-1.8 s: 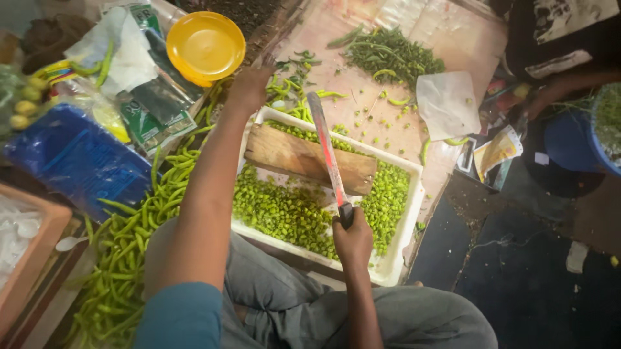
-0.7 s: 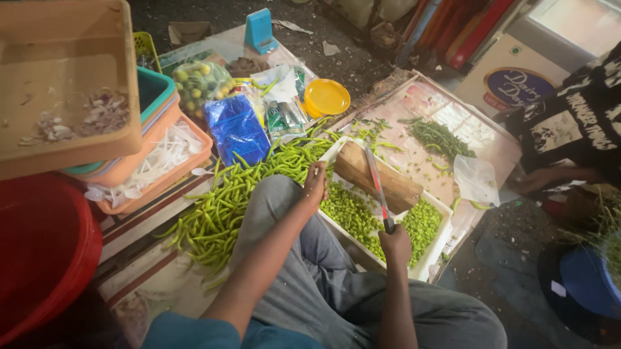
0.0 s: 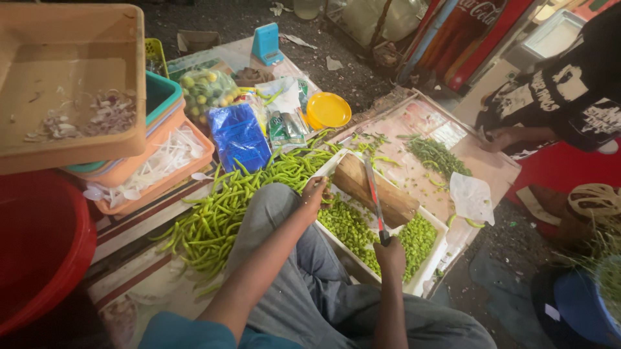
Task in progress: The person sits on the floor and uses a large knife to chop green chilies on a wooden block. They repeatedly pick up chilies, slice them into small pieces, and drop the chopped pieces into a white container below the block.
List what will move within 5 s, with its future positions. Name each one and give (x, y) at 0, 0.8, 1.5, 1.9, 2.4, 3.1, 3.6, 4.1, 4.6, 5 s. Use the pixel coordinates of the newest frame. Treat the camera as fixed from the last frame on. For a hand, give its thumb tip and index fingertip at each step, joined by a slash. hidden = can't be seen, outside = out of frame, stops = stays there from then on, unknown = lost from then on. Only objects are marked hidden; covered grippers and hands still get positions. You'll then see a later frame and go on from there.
large knife with black handle: (376, 201) (384, 199) (396, 211) (386, 196) (381, 193) (377, 191) (378, 185) (385, 183) (390, 177) (377, 178)
small bunch of green chilies: (326, 195) (333, 183) (368, 187) (375, 187) hidden hidden (368, 188) stops
left hand: (325, 182)/(326, 182) (338, 183)/(334, 182) (368, 174)/(362, 177) (372, 174)/(371, 173) (375, 175)/(381, 172) (368, 181)/(374, 177) (365, 185)/(372, 180) (360, 182)/(364, 180) stops
right hand: (376, 244)/(386, 244) (381, 244)/(392, 245) (383, 240)/(392, 240) (381, 233)/(390, 237) (374, 231)/(384, 233) (365, 223)/(375, 224) (367, 219)/(377, 220) (374, 223)/(383, 224) (374, 215)/(383, 218) (366, 213)/(374, 213)

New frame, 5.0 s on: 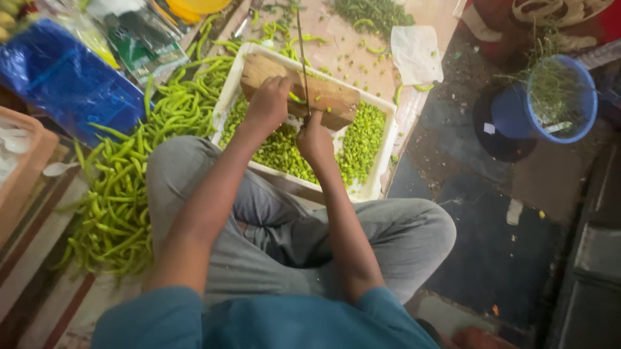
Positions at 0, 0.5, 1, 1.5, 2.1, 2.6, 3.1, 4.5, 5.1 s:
large knife with black handle: (305, 74) (303, 79) (310, 97) (302, 81) (297, 76) (299, 73) (295, 75) (289, 89) (290, 97)
right hand: (305, 126)/(314, 121) (302, 133)/(313, 126) (312, 147)/(319, 141) (303, 131)/(312, 126) (303, 136)/(312, 126) (303, 135)/(313, 130) (303, 128)/(311, 120) (296, 141)/(306, 135) (295, 149)/(303, 140)

